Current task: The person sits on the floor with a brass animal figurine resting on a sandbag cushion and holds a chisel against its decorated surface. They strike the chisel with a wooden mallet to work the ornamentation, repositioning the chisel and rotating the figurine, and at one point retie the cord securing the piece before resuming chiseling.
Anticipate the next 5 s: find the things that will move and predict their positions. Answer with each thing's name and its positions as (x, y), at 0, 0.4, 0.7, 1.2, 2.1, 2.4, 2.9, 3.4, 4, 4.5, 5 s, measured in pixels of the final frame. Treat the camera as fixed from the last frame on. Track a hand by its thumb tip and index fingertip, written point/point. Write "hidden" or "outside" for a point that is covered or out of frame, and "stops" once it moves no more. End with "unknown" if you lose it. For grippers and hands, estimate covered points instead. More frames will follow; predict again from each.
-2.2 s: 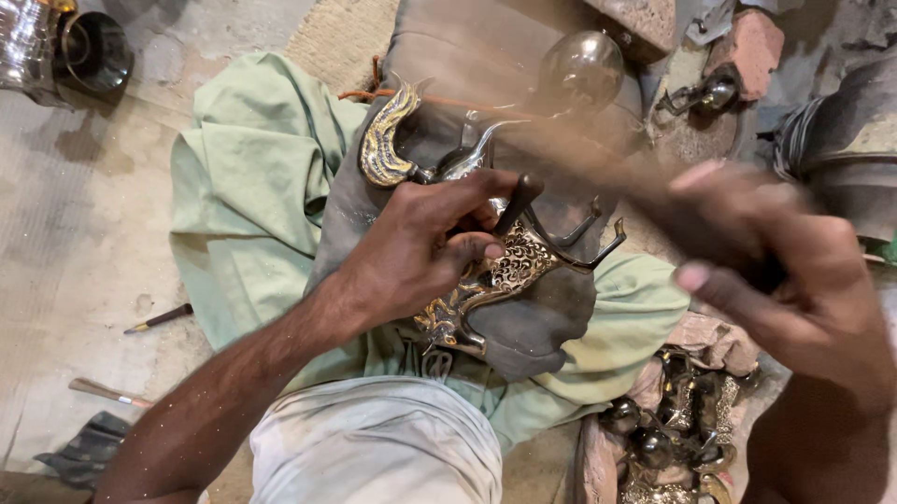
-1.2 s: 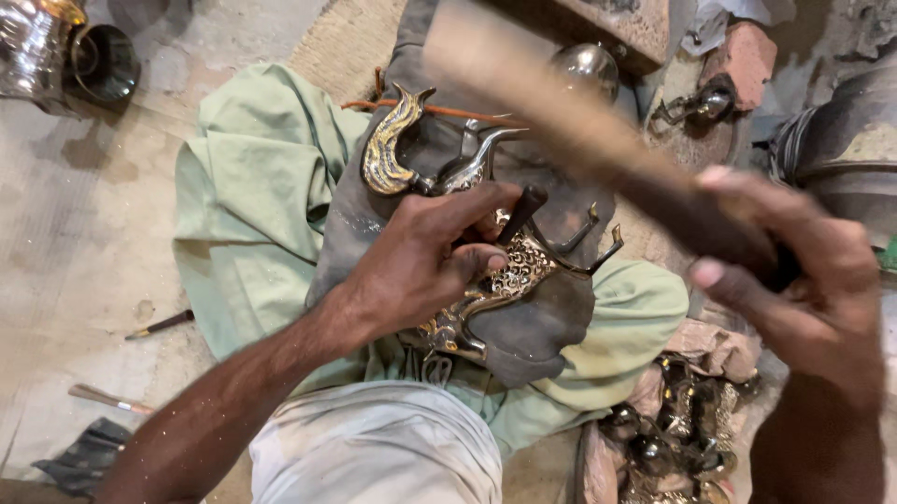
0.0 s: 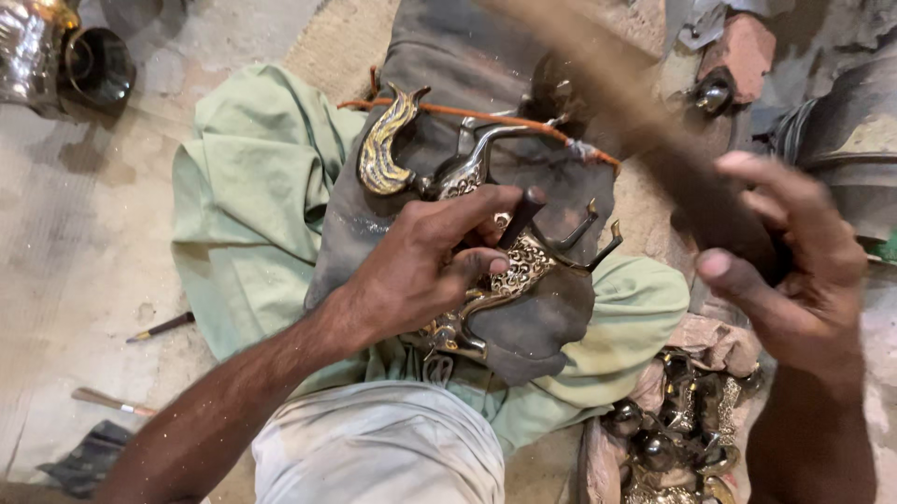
wooden mallet stick: (652, 126) (600, 173) (675, 144) (684, 159) (726, 192) (615, 257) (632, 283) (727, 318) (706, 368) (762, 372) (651, 359)
dark metal chisel: (517, 220) (521, 226) (525, 235) (535, 244) (545, 269) (548, 269) (560, 284) (577, 312) (581, 325) stops
engraved brass horse figurine: (496, 244) (496, 244) (492, 243) (488, 234) (486, 221) (485, 216) (482, 214) stops
left hand: (504, 262)/(519, 197) (505, 267)/(526, 203) (505, 270)/(527, 209) (514, 279)/(542, 220) (507, 278)/(563, 238) (505, 276)/(567, 242) (512, 296)/(579, 267) (530, 314)/(608, 301) (531, 312)/(580, 308) (524, 318)/(580, 305) (527, 324)/(589, 314)
right hand: (687, 286)/(688, 199) (691, 284)/(702, 199) (700, 297)/(736, 204) (686, 313)/(706, 243) (672, 345)/(696, 294) (654, 367)/(701, 307) (647, 388)/(695, 342) (610, 366)/(648, 336) (645, 339)/(668, 346) (645, 336)/(673, 337) (638, 348)/(650, 359)

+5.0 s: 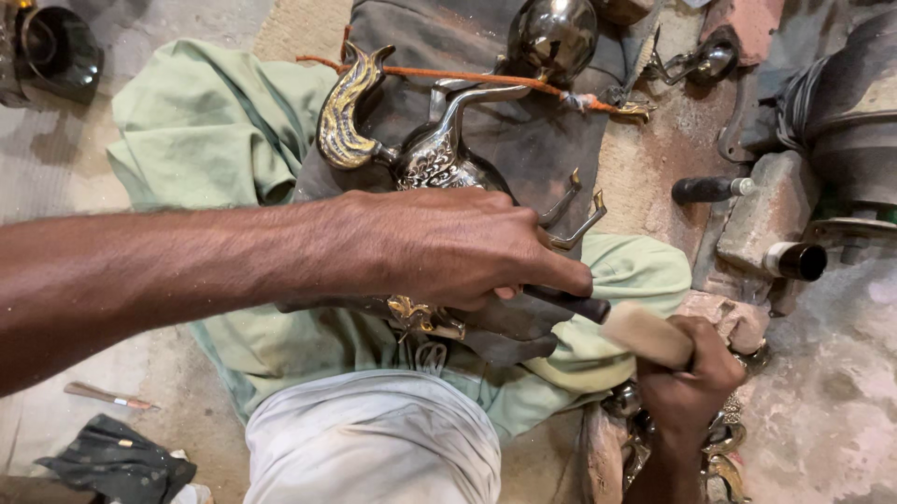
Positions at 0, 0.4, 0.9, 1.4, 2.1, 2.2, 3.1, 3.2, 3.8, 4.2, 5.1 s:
wooden mallet stick: (650, 336) (663, 344) (698, 336) (614, 334) (734, 343) (627, 328) (733, 357) (632, 342) (639, 327) (642, 330) (754, 338)
dark metal chisel: (565, 301) (566, 303) (561, 304) (534, 303) (539, 303) (539, 303) (544, 305) (543, 305) (551, 301) (554, 298) (554, 288)
left hand: (510, 301)/(576, 287) (508, 295)/(569, 289) (499, 298)/(572, 291) (474, 304)/(541, 285) (482, 300)/(562, 290) (484, 299)/(559, 290) (490, 298)/(554, 298) (491, 298)/(557, 296) (494, 296)/(570, 291) (496, 295)/(571, 287) (503, 288)/(573, 274)
right hand: (636, 325)/(649, 336) (645, 328)/(648, 342) (621, 337)/(654, 337) (595, 350)/(637, 330) (608, 333)/(631, 332) (604, 334)/(636, 333) (606, 334)/(630, 345) (610, 335)/(629, 342) (617, 331)/(640, 337) (624, 332)/(659, 328) (636, 331)/(669, 330)

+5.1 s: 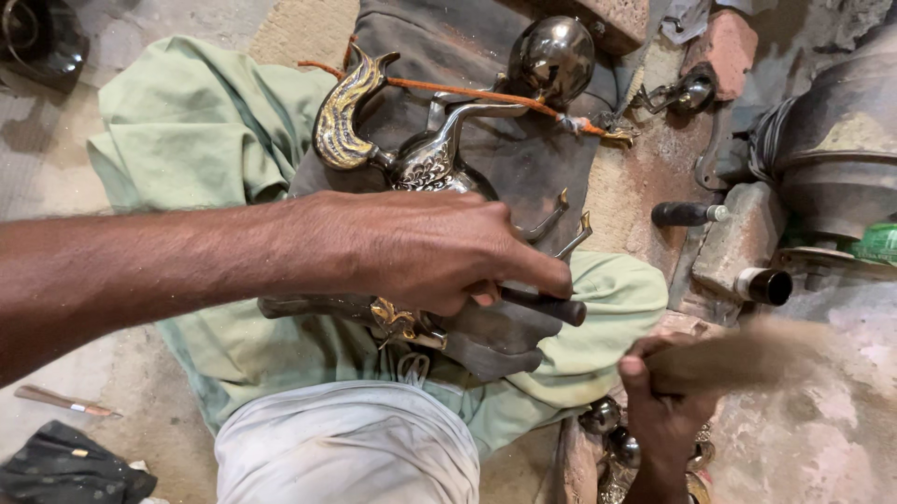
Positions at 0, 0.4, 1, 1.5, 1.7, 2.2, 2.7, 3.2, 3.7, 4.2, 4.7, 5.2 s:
wooden mallet stick: (729, 361) (744, 358) (748, 341) (640, 308) (636, 304) (761, 341) (658, 303) (806, 318) (701, 293) (750, 297) (880, 321) (723, 288)
dark metal chisel: (541, 304) (543, 297) (541, 289) (534, 283) (530, 282) (540, 277) (543, 279) (548, 275) (548, 273) (551, 265) stops
engraved brass horse figurine: (444, 181) (441, 177) (444, 170) (447, 169) (448, 165) (448, 167) (447, 163) stops
left hand: (490, 302)/(559, 291) (483, 295)/(558, 286) (487, 289)/(560, 276) (484, 283)/(565, 279) (485, 285)/(560, 276) (493, 282)/(562, 270) (491, 279)/(577, 270) (493, 272)/(575, 265) (495, 265)/(571, 258) (502, 256)/(576, 249) (486, 251)/(578, 250) (484, 244)/(577, 250)
right hand: (616, 350)/(648, 350) (637, 334)/(694, 319) (663, 315)/(718, 293) (654, 293)/(687, 282) (652, 283)/(682, 276) (656, 288)/(694, 283) (674, 283)/(724, 272) (696, 275)/(761, 260) (703, 269)/(760, 264) (726, 261)/(778, 255) (739, 270)/(784, 260) (748, 261)/(814, 250)

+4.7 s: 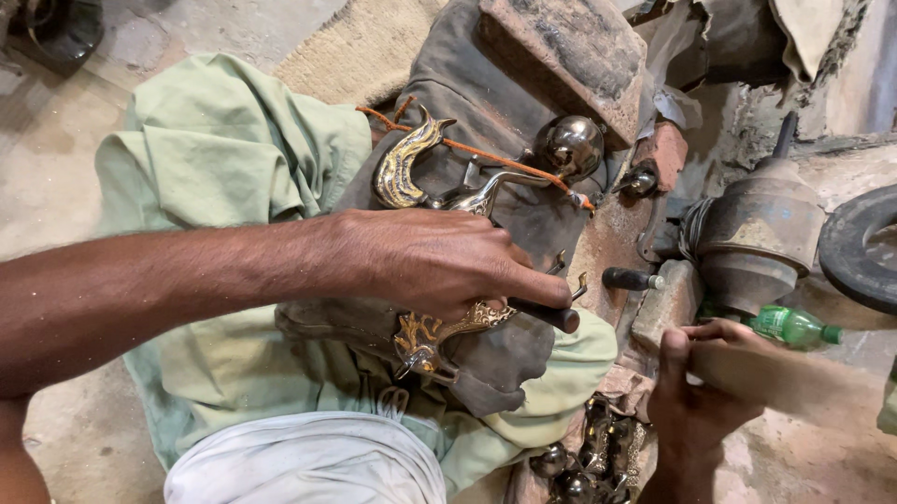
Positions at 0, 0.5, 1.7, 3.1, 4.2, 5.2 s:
wooden mallet stick: (771, 381) (661, 346) (626, 329) (682, 350) (548, 334) (510, 380)
dark metal chisel: (541, 312) (539, 309) (521, 286) (494, 279) (426, 276) (410, 258)
engraved brass horse figurine: (462, 209) (462, 211) (470, 282) (487, 266) (477, 251) (474, 255)
left hand: (487, 295)/(568, 303) (485, 289)/(567, 302) (459, 282)/(558, 270) (453, 274)/(514, 263) (407, 265)/(445, 260) (406, 271)/(425, 278)
right hand: (674, 332)/(707, 328) (680, 326)/(728, 322) (684, 322)/(712, 318) (676, 328)/(717, 301) (645, 320)/(651, 284) (618, 325)/(630, 297)

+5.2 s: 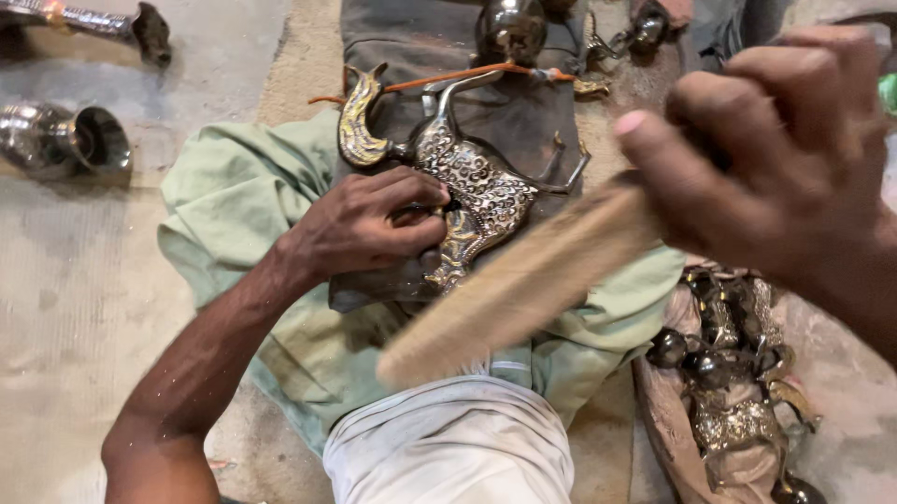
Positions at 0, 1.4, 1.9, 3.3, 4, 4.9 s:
wooden mallet stick: (540, 273) (465, 146) (462, 152) (504, 108) (416, 65) (653, 128)
dark metal chisel: (421, 213) hidden hidden (428, 212) (433, 190) (495, 208)
engraved brass horse figurine: (476, 182) (494, 200) (494, 200) (491, 188) (484, 178) (460, 169)
left hand: (425, 227)/(438, 223) (443, 220)/(433, 204) (430, 224)/(413, 205) (444, 210)/(417, 184) (447, 202)/(428, 178) (512, 233)/(524, 184)
right hand: (627, 173)/(617, 135) (541, 96)/(503, 46) (563, 94)/(539, 43) (642, 77)/(609, 39) (674, 63)/(645, 40) (614, 222)/(639, 208)

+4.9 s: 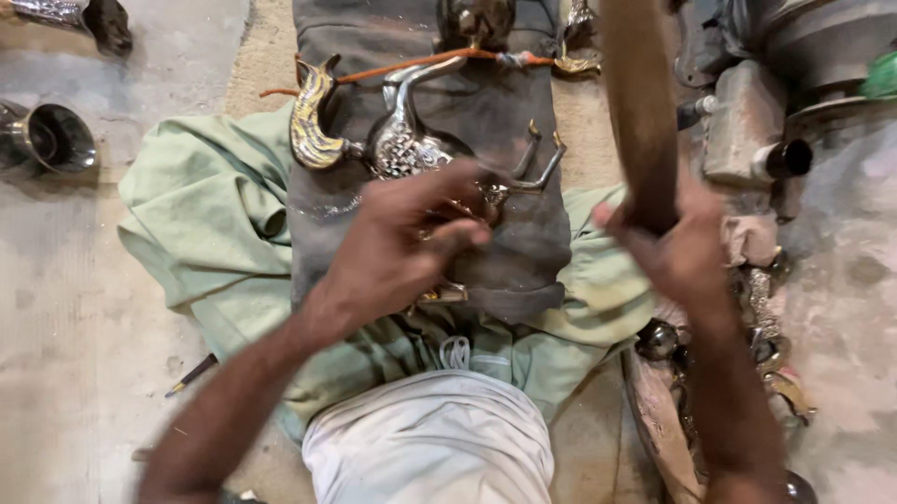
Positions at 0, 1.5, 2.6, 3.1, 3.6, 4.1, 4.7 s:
wooden mallet stick: (642, 112) (589, 266) (606, 294) (581, 231) (620, 244) (653, 216) (672, 204)
dark metal chisel: (465, 203) (516, 242) (514, 233) (511, 227) (507, 223) (501, 216) (503, 215)
engraved brass horse figurine: (428, 161) (412, 153) (406, 150) (411, 150) stops
left hand: (484, 229)/(494, 178) (469, 242)/(546, 224) (447, 240)/(541, 213) (452, 229)/(545, 202) (460, 232)/(532, 196) (454, 230)/(519, 190) (454, 232)/(519, 184)
right hand: (599, 213)/(626, 198) (541, 307)/(566, 303) (571, 287)/(594, 275) (596, 260)/(613, 240) (616, 247)/(636, 237) (619, 208)/(654, 198) (634, 200)/(648, 203)

